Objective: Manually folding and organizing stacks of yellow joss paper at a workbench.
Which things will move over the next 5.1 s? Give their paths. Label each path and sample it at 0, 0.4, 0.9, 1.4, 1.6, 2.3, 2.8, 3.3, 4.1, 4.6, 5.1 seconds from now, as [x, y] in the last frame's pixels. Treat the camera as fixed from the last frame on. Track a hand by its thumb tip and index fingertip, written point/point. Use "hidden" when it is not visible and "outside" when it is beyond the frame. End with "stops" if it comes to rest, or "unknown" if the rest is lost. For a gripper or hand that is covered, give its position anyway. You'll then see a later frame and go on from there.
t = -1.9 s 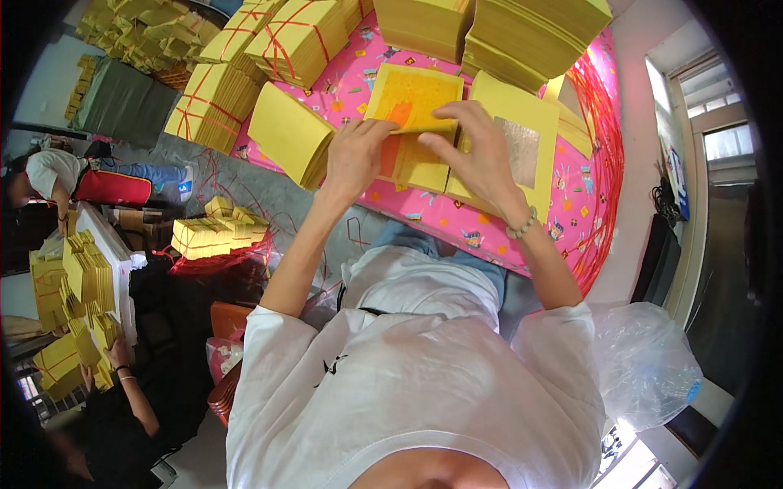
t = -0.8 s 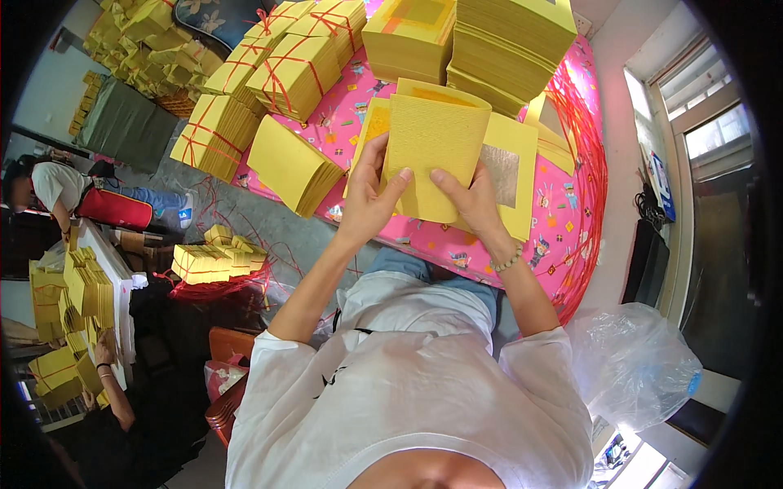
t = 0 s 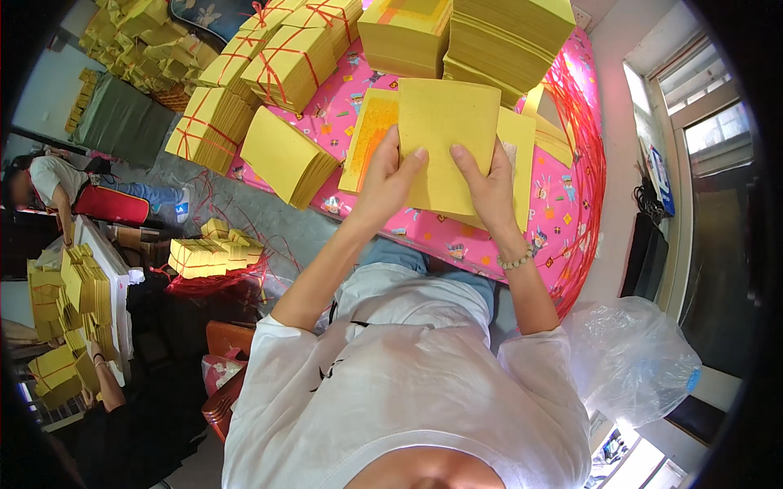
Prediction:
bunch of yellow joss paper with orange print: [447, 145] [436, 144] [435, 146] [431, 153] [431, 161] [407, 172] [384, 167] [363, 153] [321, 179] [270, 143] [280, 151]
left hand: [425, 150]/[426, 123] [420, 133]/[428, 119] [419, 134]/[422, 117] [409, 153]/[404, 125] [409, 155]/[401, 124] [387, 159]/[387, 136] [362, 156]/[364, 136] [344, 148]/[346, 132] [302, 182]/[301, 164] [251, 149]/[250, 146] [264, 156]/[262, 153]
right hand: [453, 149]/[464, 124] [446, 132]/[442, 127] [444, 141]/[444, 128] [450, 152]/[442, 143] [460, 142]/[450, 136] [437, 160]/[428, 167] [413, 179]/[413, 194] [406, 186]/[405, 197] [351, 171]/[358, 177] [280, 119]/[296, 115] [290, 135]/[305, 127]

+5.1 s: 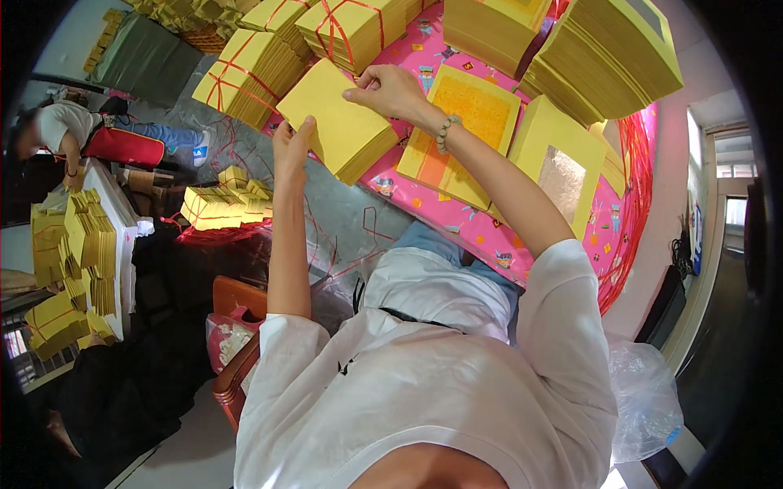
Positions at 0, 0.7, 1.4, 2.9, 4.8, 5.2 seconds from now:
bunch of yellow joss paper with orange print: [465, 128] [465, 128] [465, 128] [464, 134] [510, 150] [507, 149]
left hand: [310, 116]/[308, 111] [324, 119]/[288, 113] [310, 117]/[297, 102] [410, 171]/[421, 158] [487, 168]/[483, 121] [480, 138]/[482, 113]
right hand: [347, 98]/[363, 92] [356, 107]/[370, 98] [451, 182]/[462, 160] [460, 173]/[467, 173] [511, 164]/[515, 135] [516, 152]/[514, 133]

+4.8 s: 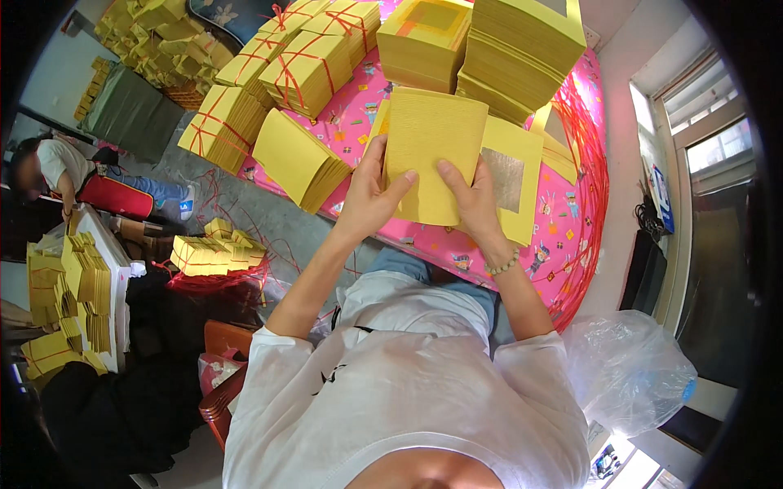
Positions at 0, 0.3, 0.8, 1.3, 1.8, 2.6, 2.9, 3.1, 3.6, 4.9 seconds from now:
bunch of yellow joss paper with orange print: [434, 154] [433, 155] [436, 154] [437, 164] [428, 166] [417, 170] [419, 168] [418, 170] [405, 165] [366, 195]
left hand: [416, 172]/[407, 135] [405, 148]/[408, 130] [416, 146]/[417, 123] [418, 163]/[414, 132] [406, 164]/[401, 140] [402, 151]/[407, 143] [400, 151]/[405, 145] [400, 152]/[405, 149] [386, 150]/[385, 138] [351, 196]/[348, 180]
right hand: [437, 165]/[441, 142] [440, 155]/[441, 141] [441, 155]/[445, 139] [438, 177]/[446, 152] [439, 171]/[437, 153] [440, 133]/[435, 137] [431, 163]/[427, 166] [432, 165]/[428, 169] [424, 194]/[418, 201] [404, 188]/[409, 198]

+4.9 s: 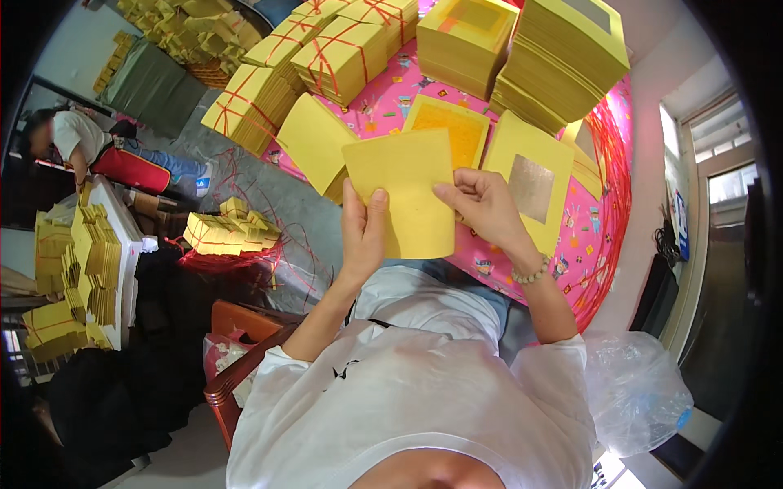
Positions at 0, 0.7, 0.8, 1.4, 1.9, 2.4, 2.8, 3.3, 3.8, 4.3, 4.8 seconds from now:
bunch of yellow joss paper with orange print: [404, 193] [305, 133] [306, 136] [315, 139] [324, 139] [342, 141] stops
left hand: [383, 191]/[380, 174] [295, 136]/[298, 135] [298, 137]/[301, 136] [307, 141]/[302, 139] [330, 130]/[323, 108] [351, 130]/[345, 110] [336, 121]/[330, 98] [325, 107]/[320, 85] [481, 224]/[485, 180] [483, 234]/[491, 190] [507, 249]/[520, 228]
right hand: [438, 189]/[441, 199] [324, 108]/[335, 101] [328, 114]/[340, 105] [337, 121]/[348, 112] [339, 125]/[347, 113] [365, 121]/[366, 115] [515, 174]/[512, 163] [544, 246]/[570, 216] [532, 262]/[555, 232] [537, 262]/[554, 239] [544, 258]/[551, 247]

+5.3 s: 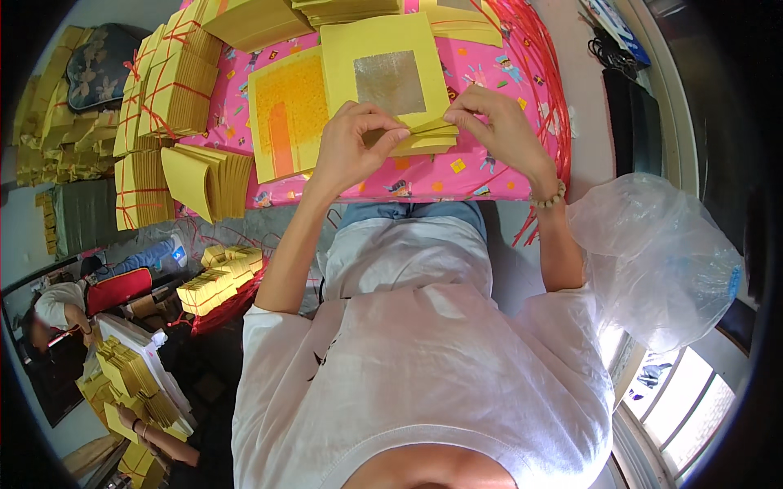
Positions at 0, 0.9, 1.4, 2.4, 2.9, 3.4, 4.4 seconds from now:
right hand: [454, 116]/[456, 111] [449, 117]/[451, 123] [446, 150]/[443, 143] [440, 140]/[434, 138] stops

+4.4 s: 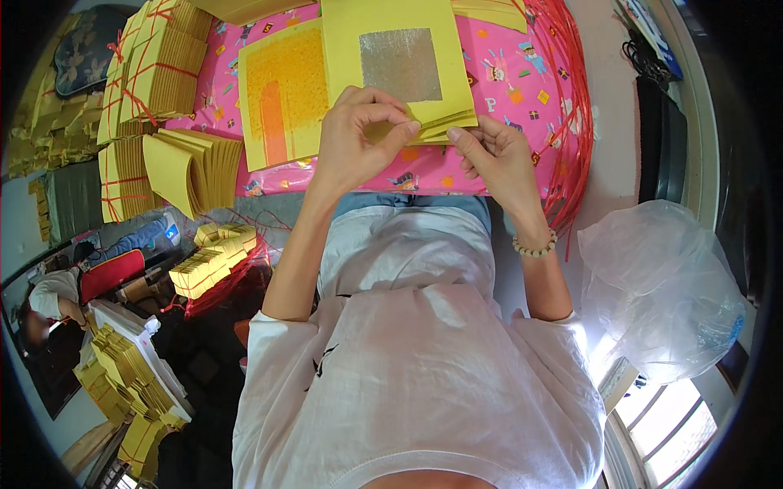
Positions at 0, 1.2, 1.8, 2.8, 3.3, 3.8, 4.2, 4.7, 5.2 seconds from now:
bunch of yellow joss paper with silver foil: [398, 65] [397, 62] [395, 58] [394, 28] [389, 31] outside [395, 18] [404, 18] [410, 18]
left hand: [412, 129]/[409, 123] [418, 136]/[410, 127] [412, 127]/[405, 121] [363, 65]/[367, 43] [380, 61]/[365, 34] [331, 24]/[345, 18] [375, 40]/outside [391, 43]/[376, 13] [388, 33]/[381, 5]
right hand: [452, 131]/[448, 131] [457, 131]/[450, 135] [477, 99]/[479, 75] [407, 82]/[412, 12] [392, 66]/[401, 18] outside [397, 52]/[405, 13] [401, 53]/[401, 28] [409, 25]/outside

